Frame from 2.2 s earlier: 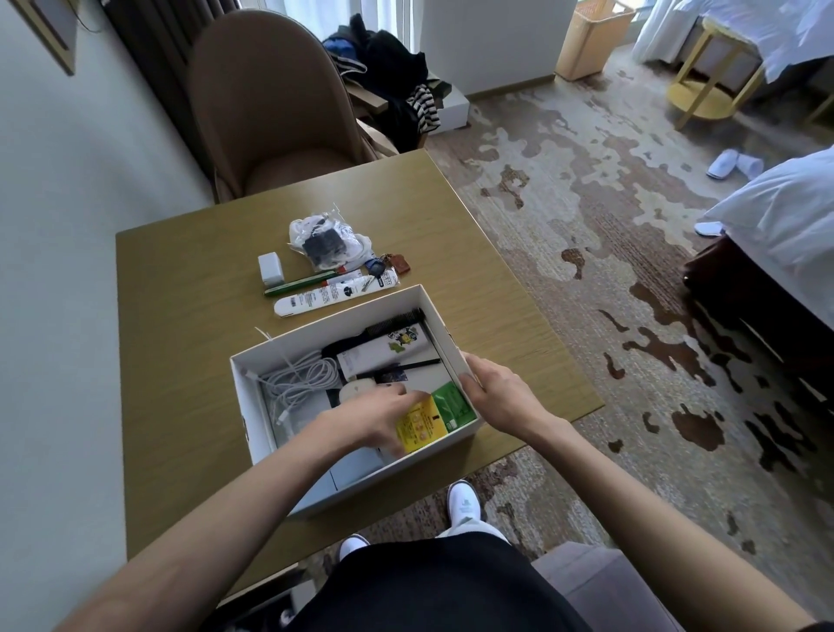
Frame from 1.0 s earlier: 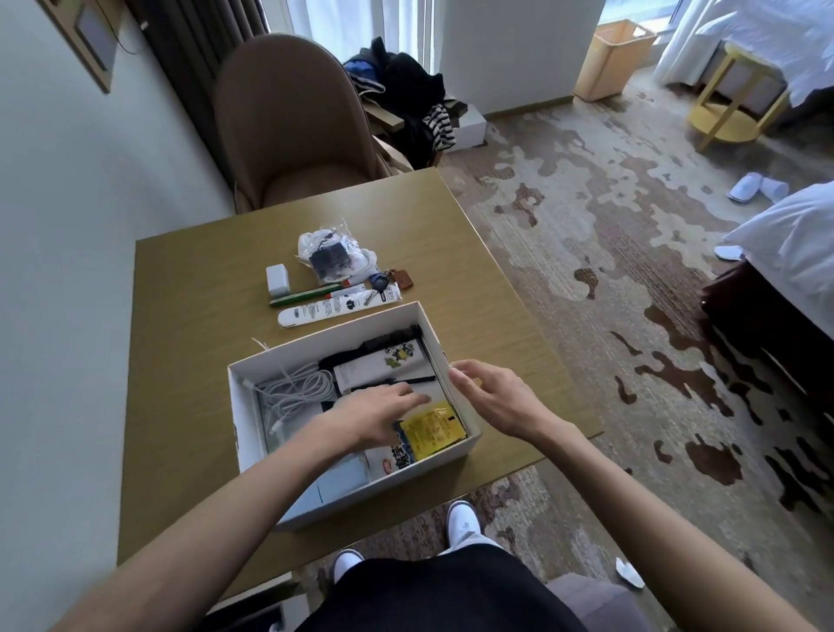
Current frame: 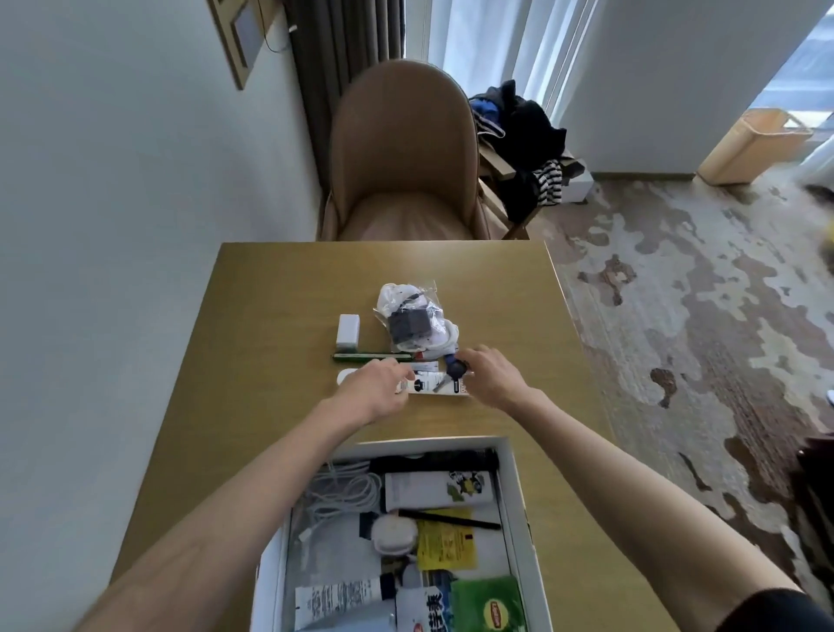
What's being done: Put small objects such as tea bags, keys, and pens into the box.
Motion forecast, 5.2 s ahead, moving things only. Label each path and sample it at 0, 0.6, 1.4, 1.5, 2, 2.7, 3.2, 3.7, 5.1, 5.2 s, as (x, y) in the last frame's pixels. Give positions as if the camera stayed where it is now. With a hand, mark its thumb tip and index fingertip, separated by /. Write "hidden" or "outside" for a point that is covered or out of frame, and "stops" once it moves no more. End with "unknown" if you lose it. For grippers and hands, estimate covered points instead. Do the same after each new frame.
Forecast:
long white printed packet: (409, 382) (408, 388) (412, 475) (414, 511) (388, 477) (394, 482) stops
bunch of keys with brown tag: (455, 369) (468, 371) (495, 418) (475, 450) (448, 485) (443, 526) (466, 537) stops
green pen: (373, 356) (373, 356) (373, 356) (373, 356) (373, 356) (373, 356) (373, 356) (373, 356) (399, 359) (412, 364)
small white tube with red cap: (420, 366) (420, 366) (420, 366) (420, 366) (420, 366) (420, 366) (420, 366) (420, 366) (472, 353) (475, 348)
left hand: (405, 387)/(412, 372) (401, 389)/(412, 368) (395, 506)/(400, 456) (400, 539)/(405, 490) (369, 485)/(393, 453) (415, 548)/(432, 520) (411, 492)/(425, 479) (396, 400)/(403, 392) (399, 366)/(396, 358) (411, 379)/(410, 364)
right hand: (475, 376)/(456, 362) (483, 364)/(481, 364) (518, 409)/(510, 407) (490, 443)/(485, 447) (451, 479)/(446, 479) (462, 537)/(457, 538) (482, 482)/(473, 482) (447, 394)/(435, 379) (472, 371)/(479, 366) (476, 369)/(483, 362)

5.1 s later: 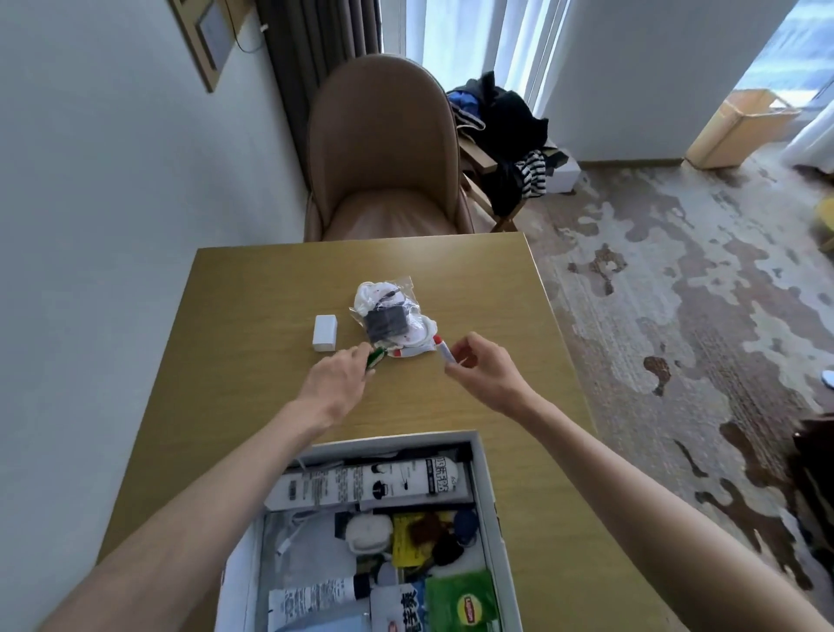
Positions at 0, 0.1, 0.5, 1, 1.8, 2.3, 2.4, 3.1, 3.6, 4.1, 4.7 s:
green pen: (373, 358) (382, 364) (368, 537) (335, 583) (323, 576) stops
small white tube with red cap: (444, 349) (445, 344) (406, 450) (420, 532) (404, 580) (404, 580) (404, 580) (404, 580) (404, 580) hidden hidden
small white tube with red cap: (410, 351) (410, 351) (410, 351) (410, 351) (410, 351) (410, 351) (410, 351) (403, 347) (382, 392) (406, 522) (441, 553)
white charger block: (325, 332) (325, 332) (325, 332) (325, 332) (325, 332) (325, 332) (325, 332) (332, 335) (299, 407) (321, 574) (399, 628)
left hand: (371, 365)/(368, 358) (380, 378)/(379, 364) (364, 545)/(374, 509) (328, 568)/(328, 564) (355, 388)/(369, 388) (312, 364)/(317, 341) (314, 354)/(318, 320) (331, 347)/(337, 326) (298, 417)/(308, 374) (316, 596)/(338, 536) outside/(429, 600)
right hand: (443, 367)/(450, 362) (446, 365)/(452, 358) (410, 480)/(412, 463) (413, 545)/(426, 536) (412, 389)/(412, 385) (419, 353)/(409, 339) (419, 348)/(411, 337) (404, 350)/(411, 350) (375, 404)/(381, 401) (393, 548)/(402, 544) (436, 580)/(438, 572)

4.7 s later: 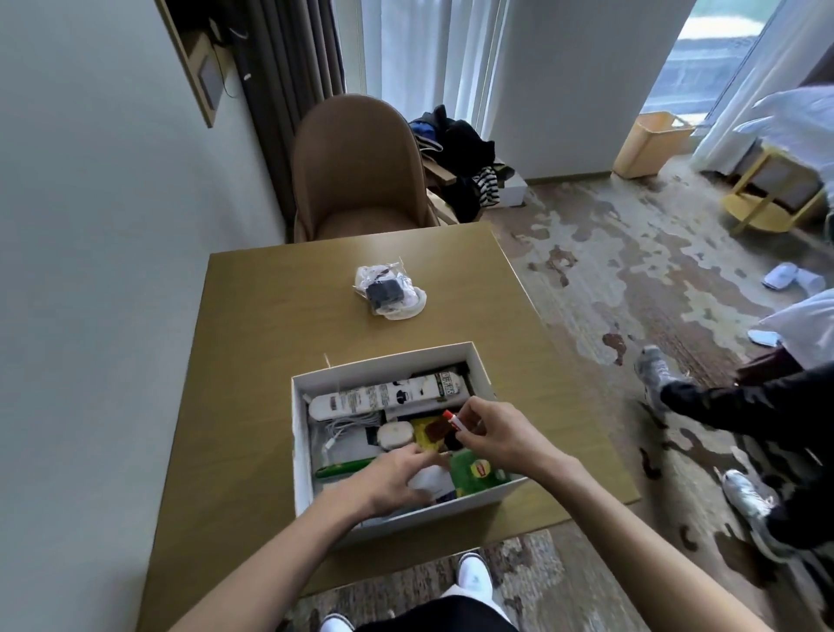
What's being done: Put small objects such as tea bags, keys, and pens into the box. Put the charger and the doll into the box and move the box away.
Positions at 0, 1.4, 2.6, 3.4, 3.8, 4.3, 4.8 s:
small white tube with red cap: (456, 422) (437, 450) stops
black power adapter in clear bag: (384, 292) (384, 292) (442, 290) (437, 329) (372, 423) (350, 474) (346, 454)
small white plush doll: (405, 304) (405, 304) (407, 306) (372, 318) (281, 417) (327, 432) (440, 407)
left hand: (436, 491)/(452, 459) (351, 316)/(362, 313) (394, 304)/(377, 296) (349, 310)/(356, 313) (251, 412)/(260, 403) (292, 419)/(314, 415) (412, 391)/(426, 398)
right hand: (456, 430)/(456, 426) (410, 297)/(408, 290) (441, 286)/(447, 284) (454, 320)/(446, 308) (381, 420)/(381, 404) (363, 454)/(381, 439) (436, 390)/(433, 392)

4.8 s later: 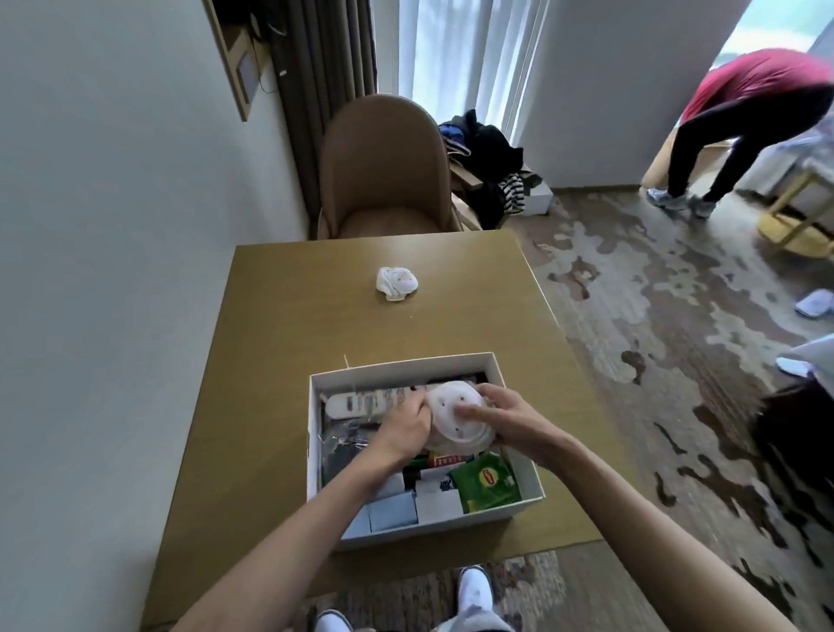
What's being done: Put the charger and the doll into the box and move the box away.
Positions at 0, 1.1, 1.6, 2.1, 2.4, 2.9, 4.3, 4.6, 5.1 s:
white open cardboard box: (420, 448) (420, 448) (420, 448) (420, 448) (415, 443) (414, 441) (660, 310) (688, 272) (682, 218)
small white plush doll: (396, 283) (390, 284) (401, 308) (462, 435) (526, 339) stops
left hand: (430, 398)/(444, 406) (349, 314)/(360, 316) (343, 347)/(353, 348) (330, 410)/(305, 390) (323, 455)/(300, 430) (313, 467)/(307, 454) (619, 323)/(600, 317) (639, 267)/(632, 266) (652, 196)/(649, 197)
right hand: (456, 399)/(451, 401) (385, 269)/(391, 263) (398, 282)/(401, 289) (457, 399)/(453, 386) (481, 407)/(485, 366) (515, 448)/(511, 452) (764, 292)/(765, 297) (784, 253)/(788, 254) (758, 208)/(757, 213)

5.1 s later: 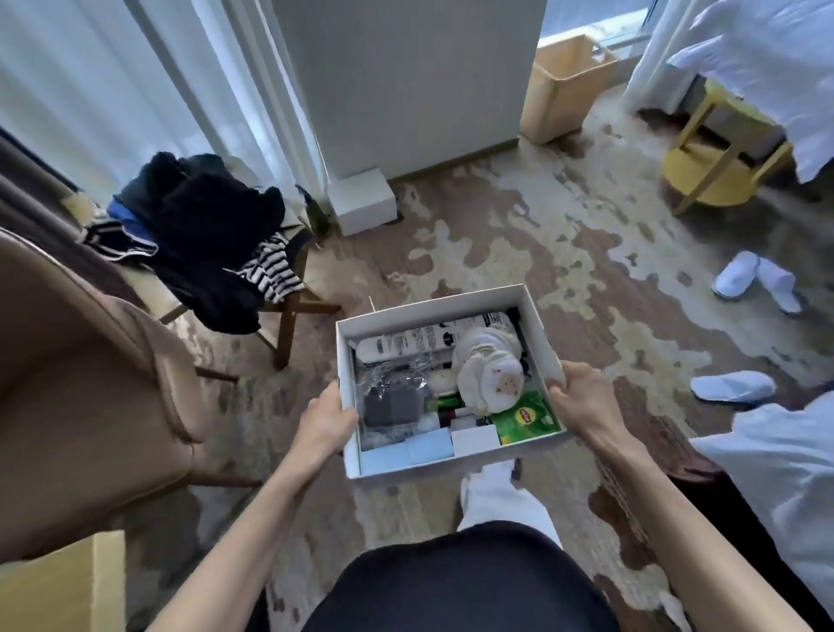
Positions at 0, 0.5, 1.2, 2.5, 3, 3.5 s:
white open cardboard box: (447, 383) (420, 234) (373, 138) (358, 188) (360, 194) (353, 180)
left hand: (347, 407)/(356, 390) (348, 241)/(346, 235) (315, 126)/(315, 124) (322, 182)/(322, 180) (324, 185)/(322, 185) (326, 178)/(323, 181)
right hand: (556, 383)/(555, 393) (499, 195)/(497, 204) (421, 101)/(423, 105) (385, 156)/(387, 161) (387, 169)/(390, 168) (386, 160)/(385, 161)

